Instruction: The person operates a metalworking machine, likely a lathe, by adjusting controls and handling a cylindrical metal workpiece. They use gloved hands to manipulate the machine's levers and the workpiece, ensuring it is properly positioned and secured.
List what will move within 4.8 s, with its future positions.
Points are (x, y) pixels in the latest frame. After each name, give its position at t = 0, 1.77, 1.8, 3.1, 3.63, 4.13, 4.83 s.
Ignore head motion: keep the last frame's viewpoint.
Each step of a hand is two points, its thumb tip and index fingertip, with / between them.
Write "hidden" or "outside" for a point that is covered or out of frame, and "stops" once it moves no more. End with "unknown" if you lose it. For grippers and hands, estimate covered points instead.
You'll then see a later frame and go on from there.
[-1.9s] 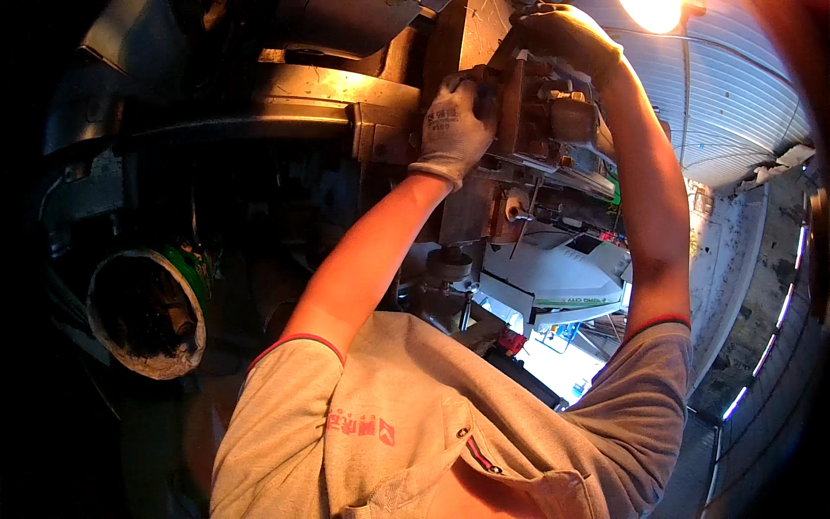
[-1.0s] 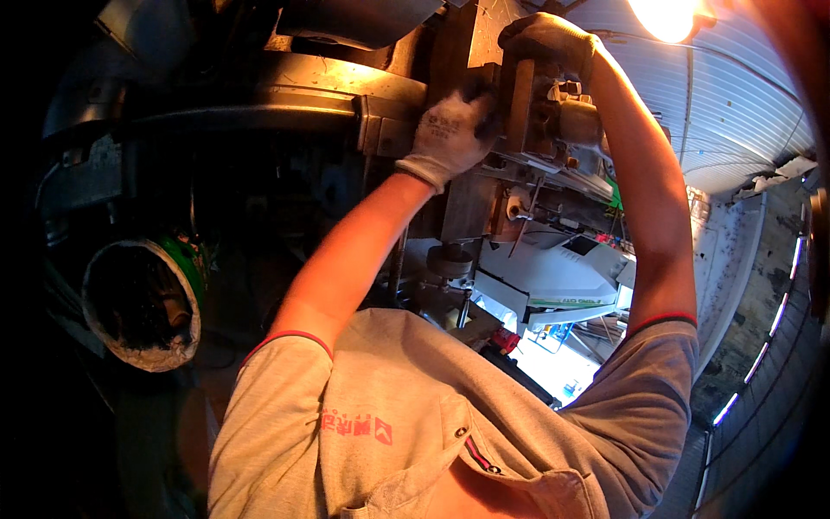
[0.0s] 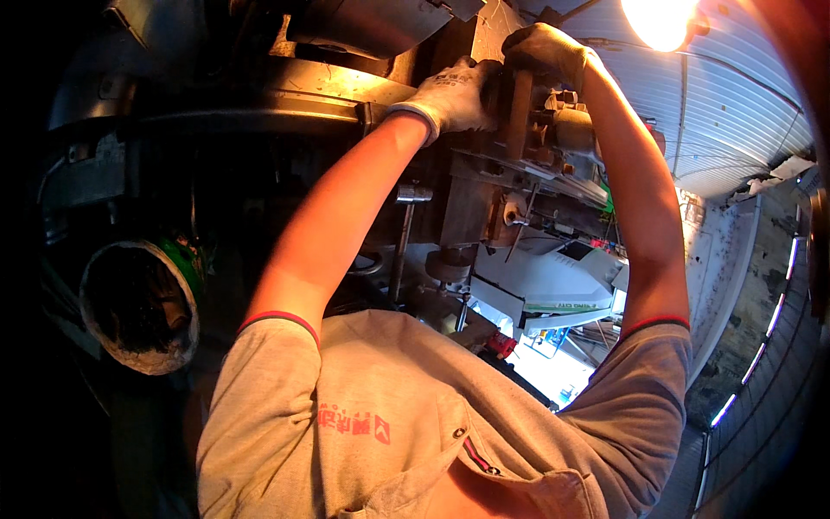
left hand: (491, 119)/(494, 68) (501, 125)/(500, 102) stops
right hand: (535, 70)/(515, 62) (603, 68)/(597, 55) (603, 83)/(597, 68) (559, 128)/(549, 101) (552, 127)/(547, 105) (543, 69)/(539, 57) (534, 59)/(521, 48)

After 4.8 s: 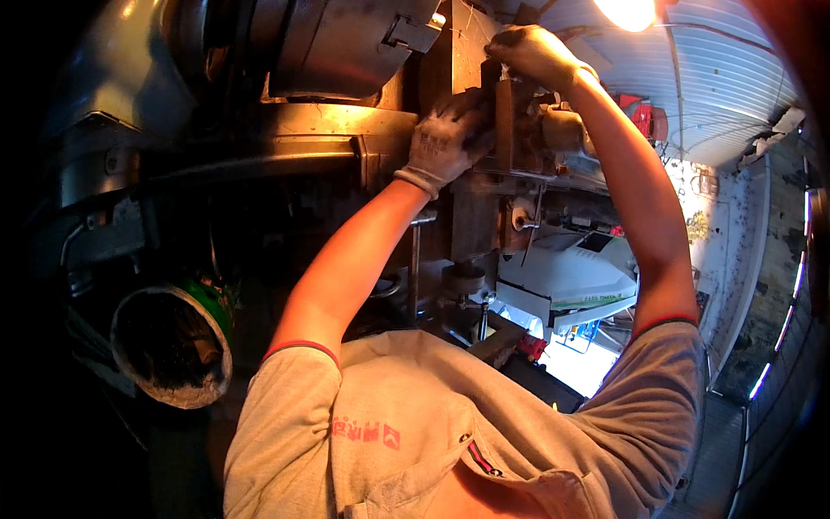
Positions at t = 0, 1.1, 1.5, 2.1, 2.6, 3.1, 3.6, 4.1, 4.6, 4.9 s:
steel T-handle socket wrench: (532, 226) (532, 226) (532, 226) (532, 226) (532, 226) (532, 226) (514, 213) (553, 236) (647, 145) (575, 106)
lathe cutting tool: (490, 77) (484, 71) (484, 70) (488, 74) (472, 71) (492, 84) hidden hidden hidden hidden
left hand: (489, 137)/(485, 112) (487, 133)/(480, 107) (488, 134)/(479, 110) (482, 133)/(476, 112) (468, 123)/(456, 101) (481, 110)/(474, 86) (498, 110)/(492, 92) (489, 101)/(479, 76) (632, 151)/(655, 123) (565, 106)/(564, 81)
right hand: (510, 61)/(495, 53) (529, 80)/(539, 75) (526, 86)/(535, 76) (540, 112)/(529, 92) (518, 114)/(525, 108) (553, 217)/(559, 208) (517, 217)/(519, 208) (558, 236)/(550, 231) (618, 150)/(622, 131) (577, 135)/(573, 105)

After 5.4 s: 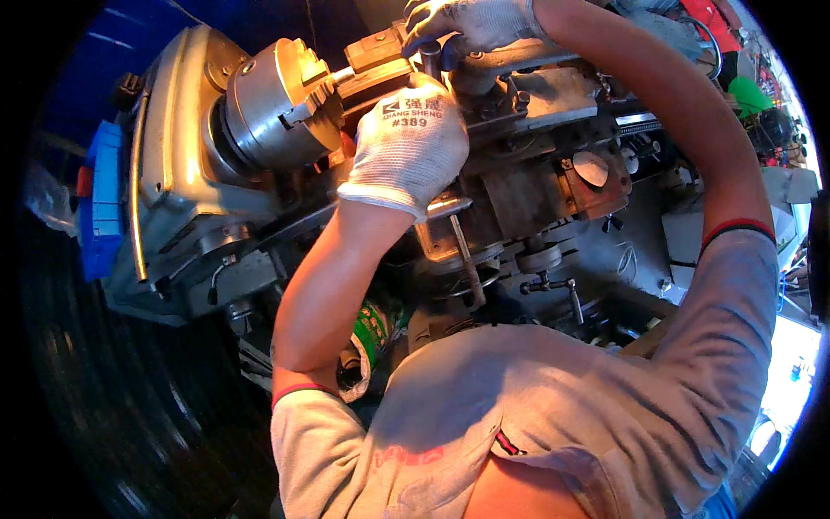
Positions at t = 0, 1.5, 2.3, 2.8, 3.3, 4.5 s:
steel T-handle socket wrench: (431, 54) (439, 51) (420, 28) (346, 33) hidden (416, 26)
round metal disc: (590, 169) hidden hidden (599, 160) (623, 328) hidden
left hand: (439, 112)/(418, 99) (432, 28)/(409, 29) (434, 29)/(419, 16) (379, 36)/(370, 22) (340, 26)/(338, 20) (402, 30)/(383, 24)
right hand: (449, 58)/(422, 51) (489, 69)/(507, 50) (461, 18)/(457, 3) (594, 170)/(599, 164) (611, 332)/(615, 332) (456, 29)/(456, 5)

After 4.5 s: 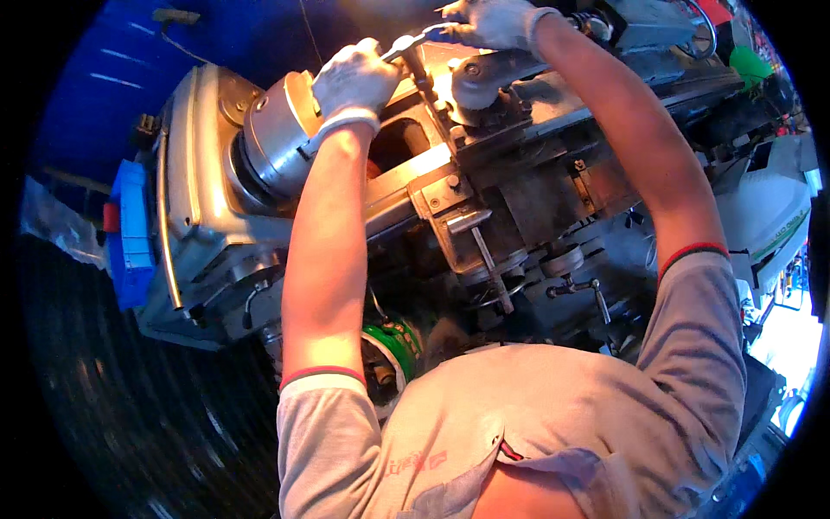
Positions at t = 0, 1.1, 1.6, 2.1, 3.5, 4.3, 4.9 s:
steel T-handle socket wrench: (410, 49) (425, 48) (424, 40) (398, 54) (414, 68) (419, 58) (431, 78)
left hand: (397, 54)/(379, 50) (412, 39)/(398, 40) (422, 57)/(410, 49) (396, 66)/(373, 66) (412, 83)/(400, 67) (416, 81)/(395, 60) (415, 103)/(405, 79)
right hand: (447, 47)/(444, 23) (469, 69)/(492, 55) (449, 29)/(458, 27) (416, 44)/(427, 27) (444, 59)/(443, 43) (457, 53)/(437, 44) (463, 64)/(443, 41)

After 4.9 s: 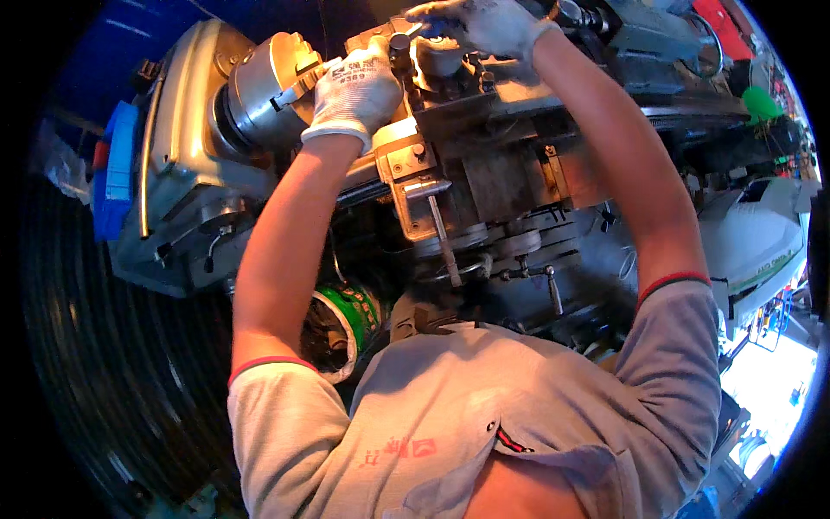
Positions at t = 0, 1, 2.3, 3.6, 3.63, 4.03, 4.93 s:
steel T-handle socket wrench: (399, 47) (390, 36) (381, 48) hidden hidden (493, 76) (593, 166)
left hand: (381, 68)/(376, 47) (377, 66)/(368, 55) (368, 63)/(359, 50) (347, 50)/(319, 48) (346, 47)/(317, 42) (468, 98)/(454, 40) (479, 275)/(475, 275)
right hand: (431, 35)/(418, 14) (400, 41)/(404, 19) (394, 27)/(390, 14) (378, 9)/(374, 1) (378, 10)/(374, 0) (528, 101)/(521, 51) (623, 221)/(624, 207)

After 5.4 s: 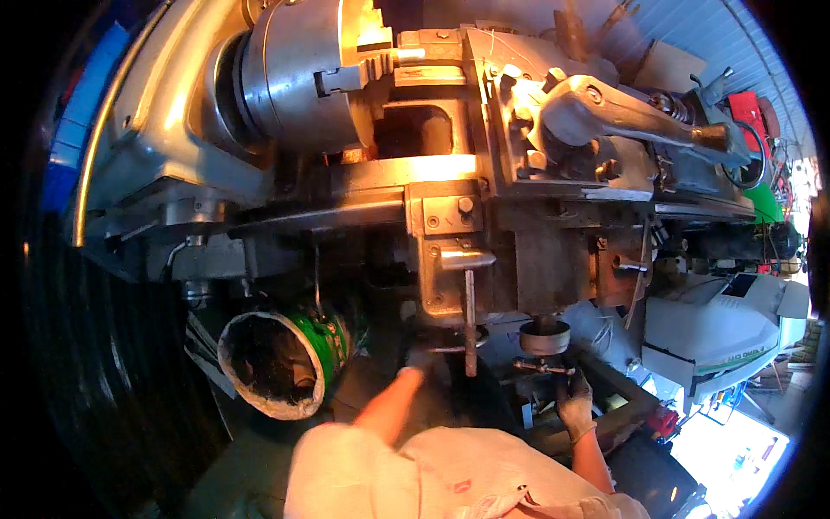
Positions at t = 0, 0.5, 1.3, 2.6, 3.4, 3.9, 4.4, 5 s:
thin spindle control lever: (318, 296) (318, 296) (309, 300) (315, 310) (297, 294) (291, 291) (301, 296) (312, 302)
left hand: (450, 349)/(451, 342) (469, 349)/(468, 339) (319, 300)/(321, 309) (415, 335)/(416, 330) (298, 285)/(300, 288) (294, 280)/(302, 279) (370, 335)/(378, 343) (429, 359)/(418, 359)
right hand: (560, 381)/(563, 371) (564, 375)/(566, 374) (558, 377)/(559, 376) (559, 376)/(572, 362) (551, 376)/(568, 357) (552, 375)/(565, 357) (544, 382)/(571, 356) (552, 379)/(573, 354)

